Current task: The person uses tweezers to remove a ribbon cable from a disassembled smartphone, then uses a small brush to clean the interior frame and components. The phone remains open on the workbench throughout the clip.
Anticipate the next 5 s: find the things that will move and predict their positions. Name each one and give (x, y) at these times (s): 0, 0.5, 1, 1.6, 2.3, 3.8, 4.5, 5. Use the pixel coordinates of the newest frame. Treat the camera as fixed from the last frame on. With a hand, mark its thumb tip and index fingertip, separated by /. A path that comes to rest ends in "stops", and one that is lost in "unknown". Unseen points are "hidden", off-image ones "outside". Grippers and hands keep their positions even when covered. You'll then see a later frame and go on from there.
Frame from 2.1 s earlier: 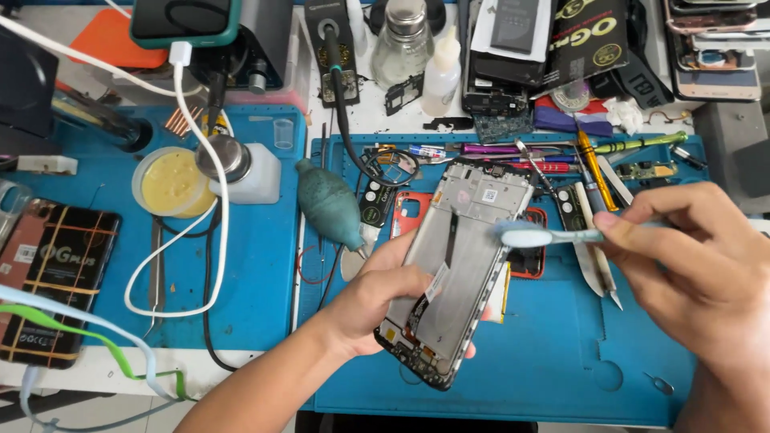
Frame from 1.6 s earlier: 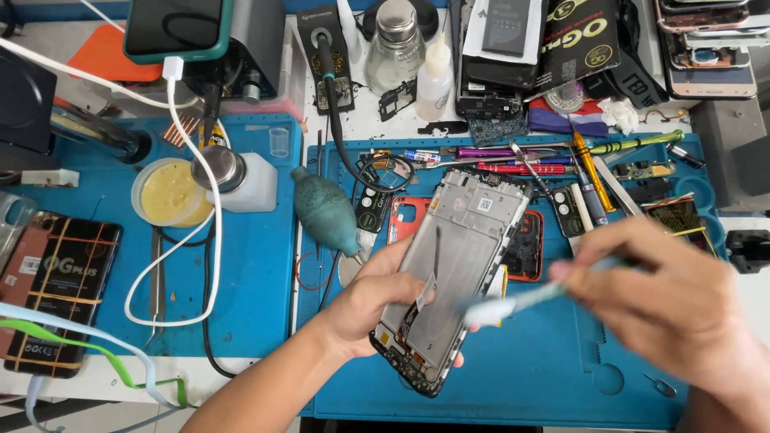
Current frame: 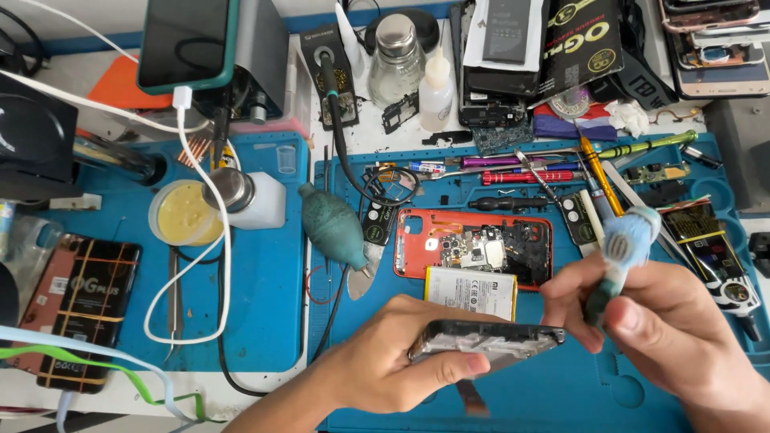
black and silver phone frame: (487, 343) (485, 334) (483, 333) (466, 340) (496, 373) (483, 390) (477, 388) (461, 376)
pale blue-green toothbrush: (616, 271) (639, 283) (565, 390) (700, 192) (664, 206) (608, 224) stops
white-handled craft knife: (596, 226) (596, 226) (596, 226) (596, 226) (596, 226) (584, 245) outside outside
left hand: (483, 361)/(507, 327) (482, 345)/(503, 308) (469, 329)/(497, 302) (474, 345)/(475, 345) (507, 377)/(518, 366) (485, 409)/(514, 382) (477, 387)/(507, 364) (477, 390)/(502, 355)
right hand: (605, 299)/(544, 288) (657, 270)/(575, 270) (644, 341)/(585, 290) (687, 199)/(657, 152) (644, 210)/(631, 203) (607, 274)/(607, 254) (541, 399)/(574, 428) (533, 416)/(528, 424)

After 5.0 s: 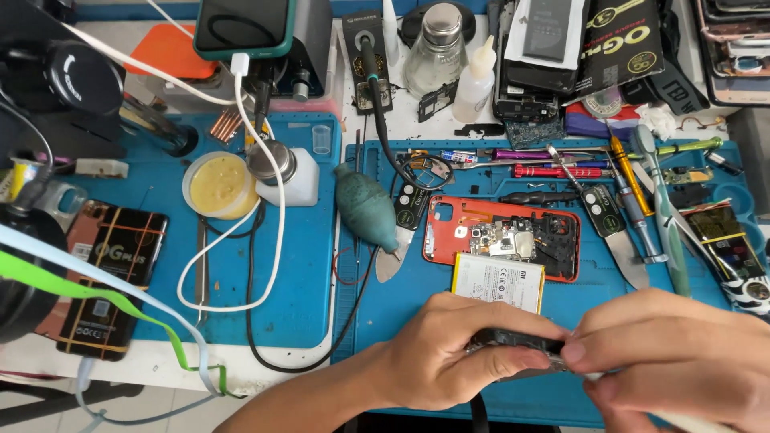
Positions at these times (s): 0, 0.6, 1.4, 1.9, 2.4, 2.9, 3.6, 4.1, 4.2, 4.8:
white-handled craft knife: (656, 415) (586, 377) (601, 379) (583, 380) (677, 421) (682, 424) (682, 424) (680, 426) (681, 425) (661, 413)
left hand: (536, 361)/(559, 330) (540, 360)/(557, 329) (539, 360)/(556, 333) (536, 365)/(550, 336) stops
right hand: (591, 388)/(588, 395) (578, 432)/(560, 392) (578, 417)/(572, 401) (571, 402)/(572, 395) (583, 408)/(575, 397) (583, 416)/(581, 400) (586, 403)/(590, 400) (581, 398)/(584, 395) (579, 387)/(583, 394) (572, 385)/(573, 384)

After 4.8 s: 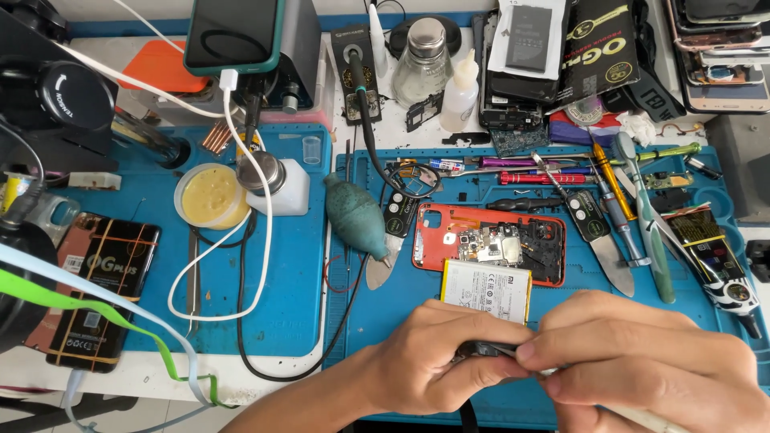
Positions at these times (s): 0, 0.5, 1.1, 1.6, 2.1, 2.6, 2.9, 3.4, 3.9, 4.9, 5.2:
black and silver phone frame: (491, 350) (499, 356) (494, 345) (491, 335) (490, 334) (488, 342) (489, 341) (497, 335) (493, 332) (487, 335) (488, 336)
white-handled craft knife: (626, 409) (651, 403) (636, 366) (630, 382) (635, 379) (659, 400) (663, 393) (682, 289) (678, 341) (669, 374) (670, 376)
left hand: (519, 370)/(534, 342) (528, 382)/(536, 356) (520, 364)/(527, 347) (512, 345)/(527, 331) (513, 347)/(526, 335) (516, 364)/(520, 341) (515, 361)/(521, 333) (498, 324)/(496, 298) (499, 332)/(459, 282) (492, 334)/(450, 297) (499, 333)/(458, 290)
right hand: (548, 385)/(550, 385) (571, 385)/(561, 386) (546, 354)/(547, 355) (545, 363)/(542, 364) (542, 365)/(543, 365) (566, 392)/(550, 379) (574, 381)/(563, 380) (584, 254)/(593, 244) (591, 332)/(583, 335) (566, 342)/(570, 345) (560, 344)/(570, 351)

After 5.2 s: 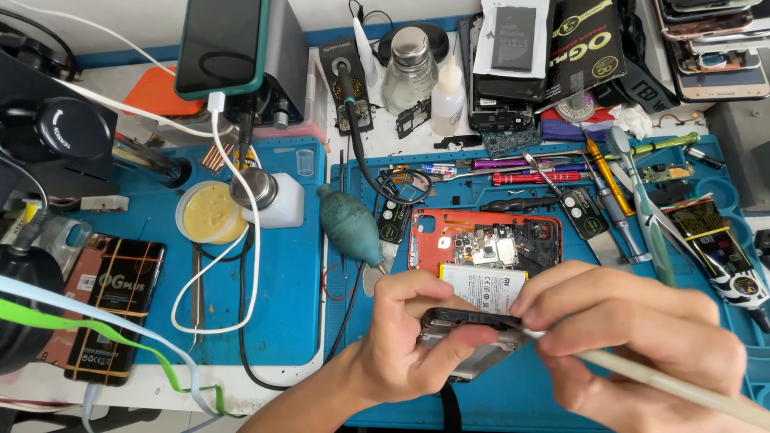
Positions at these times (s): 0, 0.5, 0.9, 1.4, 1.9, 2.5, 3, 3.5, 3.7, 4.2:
black and silver phone frame: (472, 339) (478, 337) (455, 329) (442, 328) (448, 330) (446, 330) (443, 326) (441, 329) (442, 344) (447, 345)
white-handled craft knife: (644, 375) (695, 365) (657, 349) (618, 368) (614, 375) (610, 377) (612, 379) (609, 381) (611, 377) (585, 383)
left hand: (484, 335)/(440, 294) (479, 331)/(440, 287) (478, 318)/(447, 287) (463, 319)/(425, 292) (467, 331)/(430, 298) (469, 330)/(426, 300) (466, 323)/(421, 294) (463, 323)/(421, 293) (462, 315)/(427, 289) (462, 303)/(435, 279)
right hand: (536, 346)/(547, 352) (606, 351)/(608, 361) (561, 335)/(560, 334) (543, 347)/(548, 351) (549, 340)/(565, 363) (544, 348)/(562, 365) (543, 343)/(559, 359) (543, 349)/(560, 365) (540, 351)/(554, 361) (536, 353)/(546, 358)

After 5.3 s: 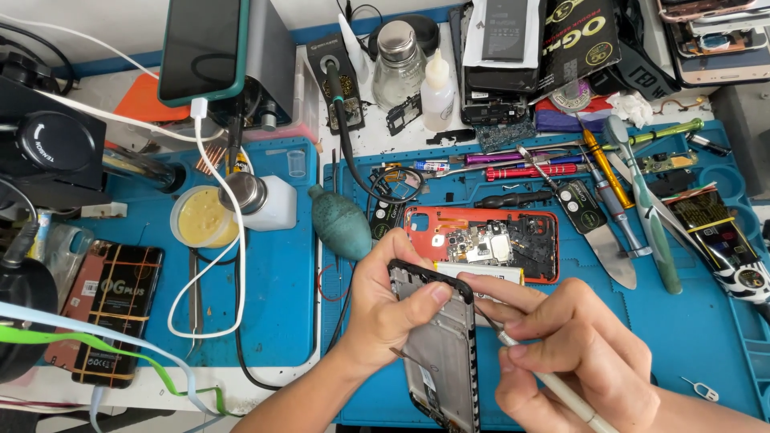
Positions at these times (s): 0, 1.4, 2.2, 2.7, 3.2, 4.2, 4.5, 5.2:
black and silver phone frame: (438, 346) (437, 345) (430, 343) (425, 342) (426, 344) (441, 300) (451, 292) (449, 302)
white-handled craft knife: (559, 387) (572, 381) (582, 329) (512, 394) (565, 305) (555, 278) (575, 269) (633, 312)
left hand: (444, 288)/(417, 273) (440, 275)/(415, 266) (437, 275)/(429, 269) (435, 279)/(427, 275) (434, 261)/(429, 258) (427, 251)/(412, 233) (433, 278)/(456, 236) (470, 322)/(465, 215)
right hand: (507, 351)/(523, 368) (498, 342)/(513, 350) (534, 306)/(508, 272) (487, 399)/(464, 366) (519, 268)/(522, 264) (481, 286)/(497, 263) (500, 269)/(522, 249) (588, 272)/(556, 240)

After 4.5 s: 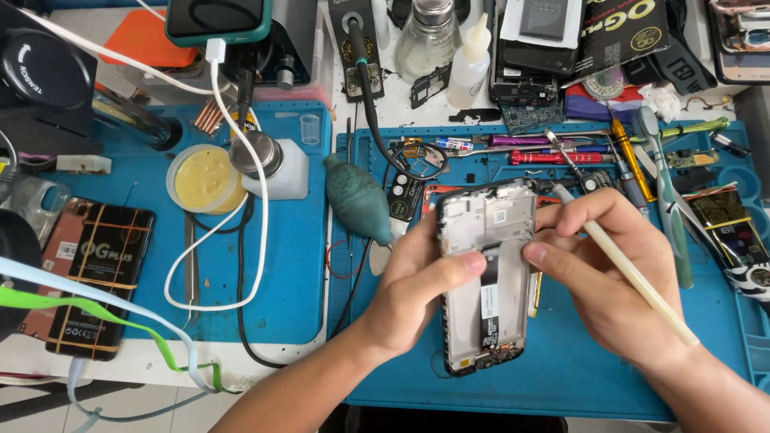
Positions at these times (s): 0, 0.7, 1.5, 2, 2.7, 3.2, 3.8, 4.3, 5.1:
black and silver phone frame: (486, 277) (485, 287) (485, 297) (493, 298) stops
white-handled craft knife: (620, 260) (700, 308) (645, 316) (657, 309) (659, 311) (655, 313) (651, 318) (656, 314) (671, 317)
left hand: (477, 261)/(497, 218) (514, 310)/(503, 197) (507, 338)/(508, 203) (508, 338)/(519, 208) (506, 336)/(517, 204) (506, 334)/(517, 206) (503, 337)/(516, 208) (509, 336)/(522, 207) (505, 341)/(524, 209)
right hand: (535, 256)/(563, 237) (653, 263)/(613, 229) (561, 275)/(570, 282) (568, 264)/(578, 271) (574, 272)/(579, 280) (570, 274)/(578, 282) (568, 282)/(572, 287) (576, 277)/(579, 279) (587, 288)/(588, 286)

